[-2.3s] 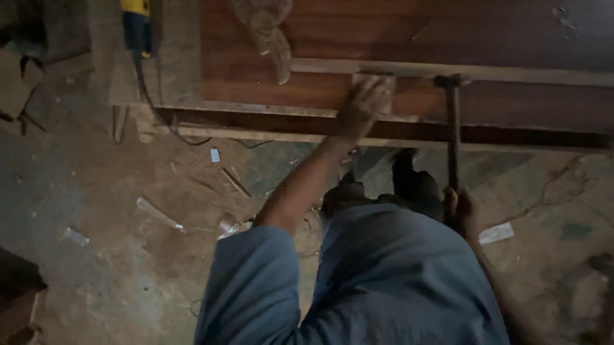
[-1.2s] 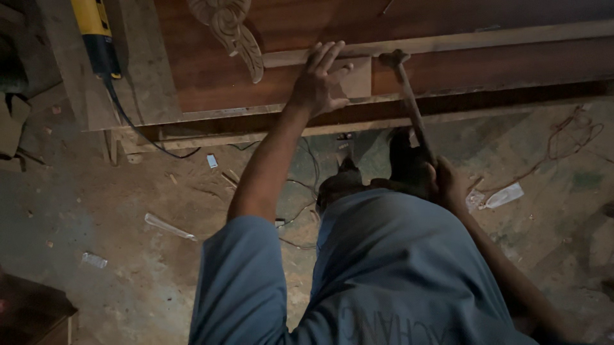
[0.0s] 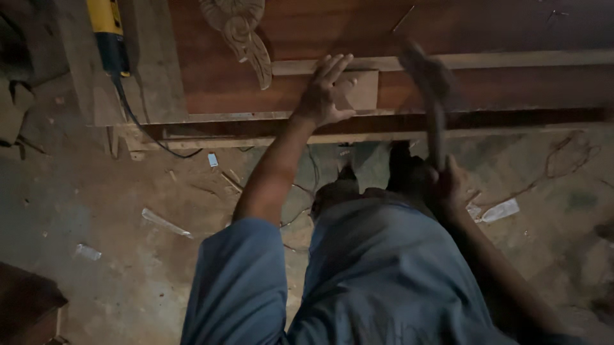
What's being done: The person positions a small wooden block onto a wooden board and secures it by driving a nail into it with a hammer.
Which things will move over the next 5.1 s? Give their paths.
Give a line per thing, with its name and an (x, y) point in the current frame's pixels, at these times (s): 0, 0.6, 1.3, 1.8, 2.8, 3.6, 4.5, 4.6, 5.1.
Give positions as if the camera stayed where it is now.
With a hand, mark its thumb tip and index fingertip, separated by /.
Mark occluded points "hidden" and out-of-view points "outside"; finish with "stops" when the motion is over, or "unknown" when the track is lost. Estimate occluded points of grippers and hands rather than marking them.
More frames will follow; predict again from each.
claw hammer with wooden handle: (435, 110) (396, 100) (472, 139) (532, 132) (560, 123) (488, 115) (459, 98) (465, 97) (470, 94)
small square wooden block: (358, 90) (356, 91) (394, 92) (437, 90) stops
left hand: (352, 114)/(353, 83) (350, 111)/(352, 80) (389, 113)/(395, 82) (441, 108)/(443, 79) (493, 57)/(506, 44) (428, 61)/(437, 54) (424, 61)/(430, 44) (427, 60)/(433, 44) (426, 54)/(428, 44)
right hand: (425, 162)/(426, 159) (413, 158)/(420, 156) (467, 195)/(467, 191) (530, 189)/(527, 194) (563, 184)/(557, 185) (507, 177)/(505, 175) (482, 154)/(488, 153) (485, 155)/(489, 153) (488, 154)/(491, 151)

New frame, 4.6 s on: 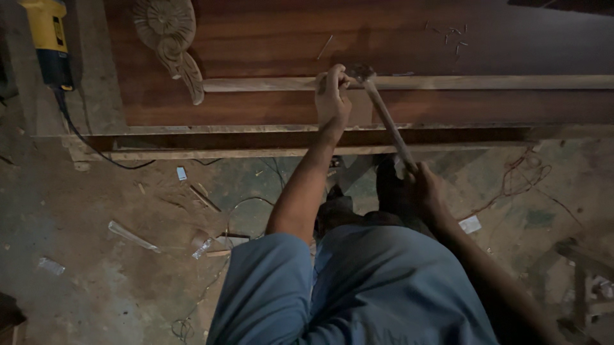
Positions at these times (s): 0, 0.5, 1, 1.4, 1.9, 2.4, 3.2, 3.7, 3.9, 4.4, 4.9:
claw hammer with wooden handle: (386, 117) (389, 114) (433, 129) (418, 69) (414, 37) (411, 43) (430, 53) (428, 48) (434, 51) (429, 48) (429, 45)
left hand: (343, 81)/(344, 67) (342, 76)/(342, 67) (387, 120)/(383, 98) (358, 141)/(356, 105) (356, 128)/(350, 98) (350, 123)/(352, 101) (338, 113)/(342, 98) (333, 118)/(349, 95) (408, 105)/(427, 81) (419, 107)/(412, 108) (422, 107)/(426, 72)
right hand: (406, 172)/(411, 170) (407, 171)/(411, 169) (433, 191)/(431, 193) (438, 123)/(444, 124) (444, 69)/(449, 64) (438, 71)/(450, 63) (455, 67)/(455, 74) (449, 62)/(453, 66) (451, 65)/(454, 65) (447, 65)/(454, 69) (455, 83)/(460, 86)

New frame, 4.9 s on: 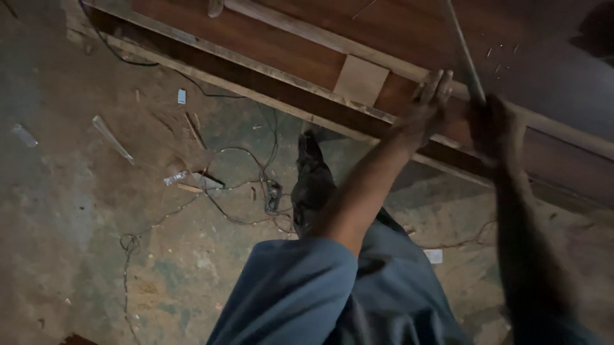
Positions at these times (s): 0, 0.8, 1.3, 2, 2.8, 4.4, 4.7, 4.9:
claw hammer with wooden handle: (463, 53) (451, 75) (424, 63) (426, 64) (477, 88) (379, 178) (377, 164) (366, 158)
left hand: (431, 118)/(449, 83) (431, 123)/(443, 93) (426, 118)/(438, 87) (418, 119)/(441, 86) (416, 113)/(452, 94) unknown
right hand: (472, 104)/(476, 109) (475, 123)/(483, 106) (469, 132)/(469, 108) (470, 124)/(469, 105) (464, 157)/(472, 161) (397, 201)/(409, 206) (395, 189)/(411, 193) (391, 186)/(403, 187)

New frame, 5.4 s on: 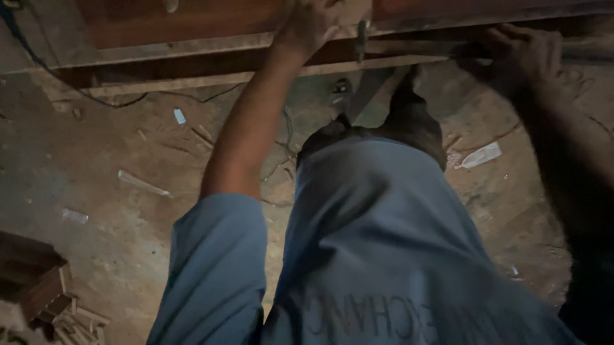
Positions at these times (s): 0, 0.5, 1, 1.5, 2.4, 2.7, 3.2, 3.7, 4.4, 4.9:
claw hammer with wooden handle: (417, 48) (443, 96) (519, 93) (544, 93) (519, 25) (503, 3) outside outside outside outside
right hand: (462, 59)/(470, 47) (468, 132)/(481, 128) (548, 122)/(551, 119) (570, 122)/(578, 130) (519, 101)/(509, 93) (518, 76)/(521, 61) (513, 63)/(519, 38) (511, 63)/(519, 39) outside outside

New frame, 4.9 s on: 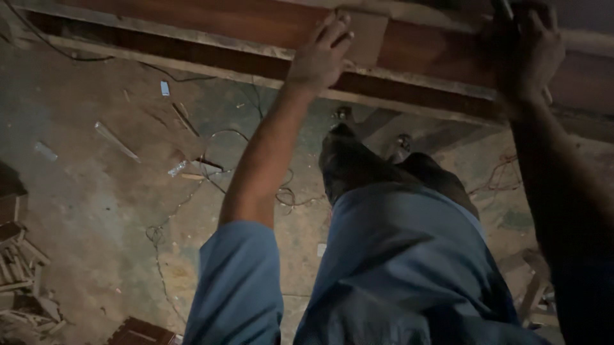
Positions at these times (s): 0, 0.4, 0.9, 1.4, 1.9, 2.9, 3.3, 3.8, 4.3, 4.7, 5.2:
claw hammer with wooden handle: (505, 13) (500, 37) (393, 82) (397, 60) (405, 58) (385, 57) (451, 85) (502, 139) (550, 112) (521, 139) (514, 115)
small square wooden block: (363, 39) (358, 41) (354, 47) (353, 41) (355, 40) (354, 41) (352, 41) (439, 51) stops
left hand: (354, 59)/(354, 27) (352, 59)/(355, 27) (357, 54)/(354, 26) (353, 62)/(359, 31) (352, 59)/(358, 30) (351, 57)/(358, 29) (350, 63)/(356, 31) (415, 75)/(424, 44) outside (448, 6)/outside (431, 36)/(453, 21)
right hand: (502, 11)/(506, 3) (490, 35)/(494, 34) (402, 146)/(407, 128) (403, 122)/(414, 95) (403, 122)/(416, 97) (398, 119)/(414, 92) (436, 161)/(450, 138) (491, 200)/(507, 180) (530, 186)/(547, 163) (502, 203)/(523, 185) (496, 186)/(511, 166)

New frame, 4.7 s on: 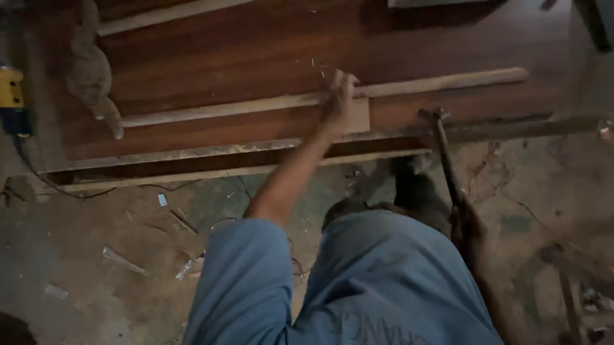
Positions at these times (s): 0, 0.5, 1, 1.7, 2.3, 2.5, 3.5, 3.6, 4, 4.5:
claw hammer with wooden handle: (445, 155) (430, 141) (406, 127) (389, 118) (416, 116) (428, 131) (402, 135) (402, 132) (396, 113) (399, 122)
left hand: (352, 85)/(355, 77) (350, 106)/(359, 93) (349, 99)/(358, 82) (350, 91)/(347, 76) (337, 100)/(339, 83) (341, 132)/(348, 114) (355, 129)/(357, 101) (355, 127)/(357, 100) (352, 133)/(357, 104) (351, 136)/(354, 108)
right hand: (455, 209)/(464, 190) (443, 197)/(447, 178) (430, 188)/(430, 168) (415, 171)/(419, 147) (436, 178)/(440, 153) (446, 193)/(450, 168) (430, 194)/(432, 172) (429, 191)/(430, 167) (418, 173)/(424, 149) (422, 178)/(425, 154)

